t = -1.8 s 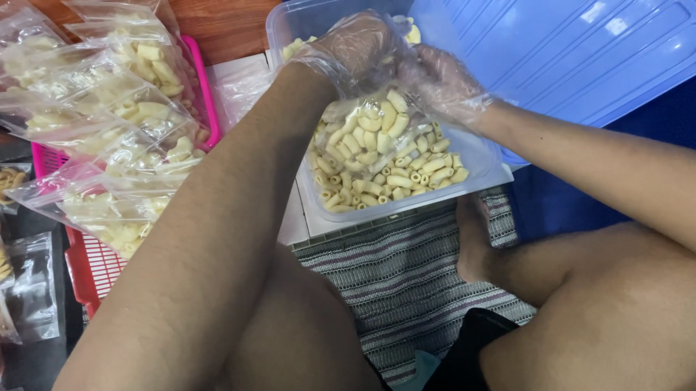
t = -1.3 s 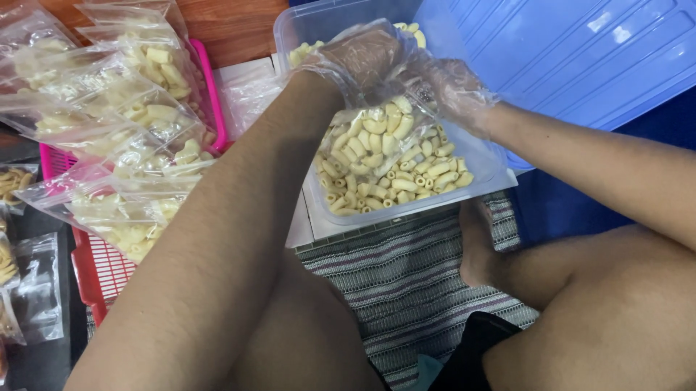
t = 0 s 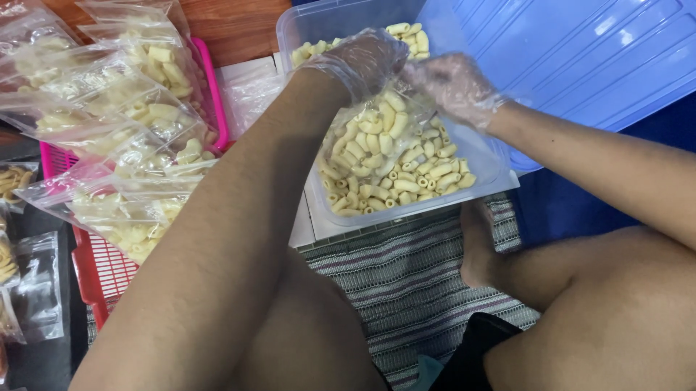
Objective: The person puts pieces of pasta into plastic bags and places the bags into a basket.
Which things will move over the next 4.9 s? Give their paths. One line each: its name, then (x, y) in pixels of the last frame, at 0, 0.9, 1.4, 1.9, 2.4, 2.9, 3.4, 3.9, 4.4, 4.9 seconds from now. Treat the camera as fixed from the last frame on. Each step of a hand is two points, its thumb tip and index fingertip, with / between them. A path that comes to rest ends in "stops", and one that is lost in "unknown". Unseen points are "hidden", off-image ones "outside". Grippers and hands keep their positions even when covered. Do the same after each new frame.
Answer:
clear zip bag of pasta: (370, 128) (373, 129) (371, 133) (373, 131) (371, 130) (368, 132) (371, 132) (371, 131) (369, 115) (380, 85)
handful of pasta pieces: hidden hidden hidden hidden (408, 67) (398, 77) hidden hidden hidden hidden
left hand: (367, 69)/(393, 80) (386, 68)/(390, 80) (368, 72)/(384, 77) (372, 69)/(385, 77) (396, 100)/(389, 80) (396, 104)/(395, 70) (392, 105)/(395, 86) (376, 99)/(385, 83) (387, 97)/(390, 35) (388, 108)/(372, 56)
right hand: (402, 76)/(408, 87) (449, 27)/(424, 60) (408, 173)/(412, 164) (417, 146)/(408, 134) (410, 66)/(405, 55) (412, 66)/(403, 57) (414, 63)/(417, 84) (407, 95)/(406, 88) (412, 90)/(417, 84) (423, 83)/(444, 63)

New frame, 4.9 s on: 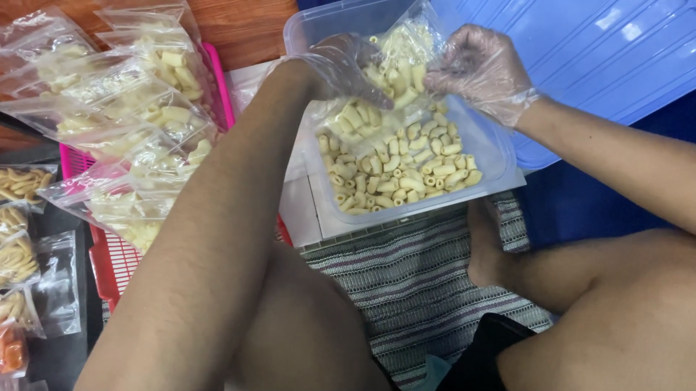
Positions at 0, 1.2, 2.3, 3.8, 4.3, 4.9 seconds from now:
clear zip bag of pasta: (383, 87) (378, 95) (390, 100) (370, 121) stops
left hand: (390, 109)/(375, 59) (409, 82)/(406, 74) (369, 141)/(367, 90) (399, 78)/(399, 70) (408, 73)/(391, 67) (412, 74)/(388, 80)
right hand: (425, 85)/(445, 64) (420, 80)/(422, 70) (432, 85)/(437, 74) (423, 104)/(413, 92) (421, 179)/(400, 161) (420, 161)/(434, 162)

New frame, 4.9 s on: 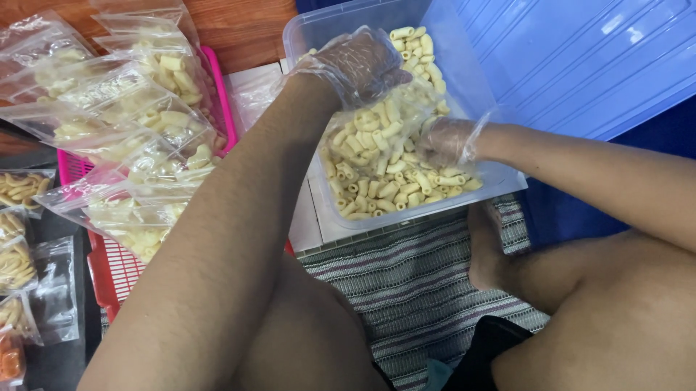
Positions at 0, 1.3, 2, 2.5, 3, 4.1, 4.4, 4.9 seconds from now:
left hand: (413, 76)/(389, 82) (404, 90)/(390, 73) (382, 89)/(384, 80) (368, 72)/(390, 79) (362, 66)/(381, 65) (351, 71)/(374, 65) (362, 75)/(372, 72) (379, 73)/(385, 69)
right hand: (421, 162)/(435, 164) (408, 78)/(414, 67) (412, 110)/(412, 88) (413, 106)/(412, 89) (411, 97)/(416, 99) (427, 104)/(426, 110) (416, 107)/(418, 101) (420, 99)/(415, 101)

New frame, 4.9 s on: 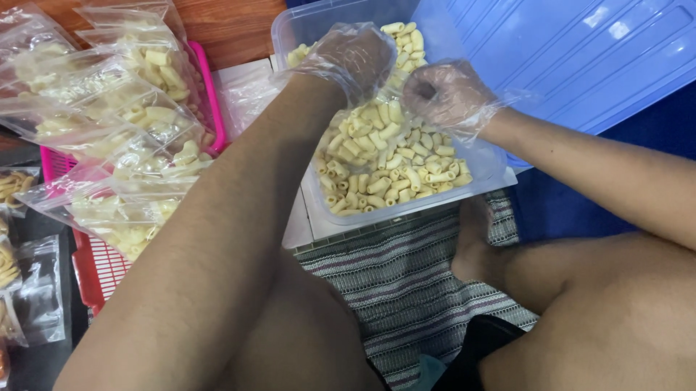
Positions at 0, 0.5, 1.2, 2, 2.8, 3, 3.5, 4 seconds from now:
clear zip bag of pasta: (365, 125) (369, 108) (386, 94) (366, 114) (147, 235) (160, 248) (179, 233) (172, 239)
clear zip bag of pasta: (120, 227) (120, 227) (120, 227) (120, 227) (127, 277) (127, 268) (113, 249) (112, 275)
left hand: (370, 69)/(376, 65) (395, 100)/(381, 42) (402, 94)/(387, 53) (187, 216)/(181, 171) (122, 267)/(135, 216) (156, 257)/(161, 219) (108, 240)/(109, 224) (131, 235)/(116, 228)
right hand: (410, 95)/(405, 97) (409, 75)/(411, 78) (425, 45)/(421, 52) (386, 50)/(389, 55) (155, 199)/(119, 181) (154, 231)/(129, 216) (196, 230)/(170, 208) (188, 232)/(164, 213)

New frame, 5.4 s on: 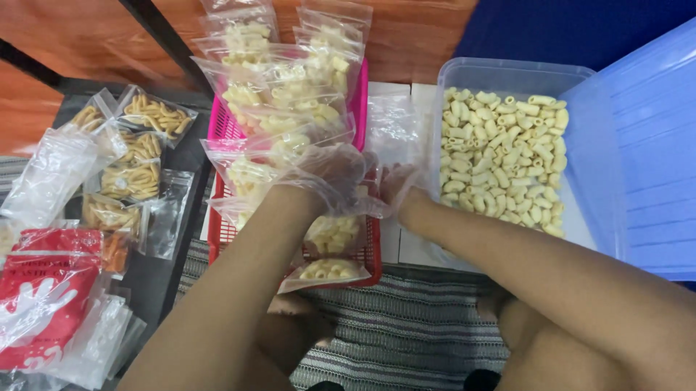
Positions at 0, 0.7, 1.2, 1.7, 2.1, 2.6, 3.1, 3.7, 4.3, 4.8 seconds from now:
empty clear zip bag: (391, 147) (389, 148) (388, 158) (433, 129) (502, 136) (504, 200) (523, 196) (564, 175) outside outside
left hand: (383, 205)/(371, 169) (391, 195)/(367, 182) (377, 192)/(370, 164) (398, 175)/(380, 136) (411, 143)/(402, 140) (452, 175)/(456, 173) (462, 171)/(466, 156) (481, 161)/(474, 157) (501, 181)/(496, 153) (518, 189)/(515, 165)
right hand: (386, 194)/(387, 170) (393, 180)/(402, 191) (402, 147)/(408, 148) (477, 93)/(464, 100) (551, 96)/(542, 111) (460, 266)/(464, 144) (437, 261)/(462, 132) (452, 236)/(485, 119) (481, 245)/(540, 104) (499, 254)/(544, 112)

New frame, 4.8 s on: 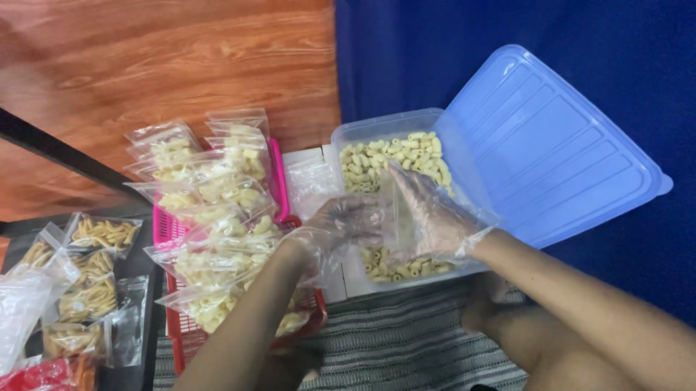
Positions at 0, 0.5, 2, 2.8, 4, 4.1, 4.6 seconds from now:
empty clear zip bag: (391, 215) (379, 213) (380, 221) (393, 201) (392, 206) (397, 208) (406, 211)
left hand: (381, 216)/(382, 197) (379, 209)/(376, 191) (384, 215)/(384, 211) (388, 198)/(397, 184) (427, 239)/(409, 171) (427, 241)/(413, 177) (422, 241)/(408, 172)
right hand: (392, 265)/(386, 157) (382, 263)/(378, 158) (378, 265)/(365, 171) (394, 231)/(384, 160) (409, 206)/(396, 190) (410, 211)/(400, 204) (405, 203)/(407, 202)

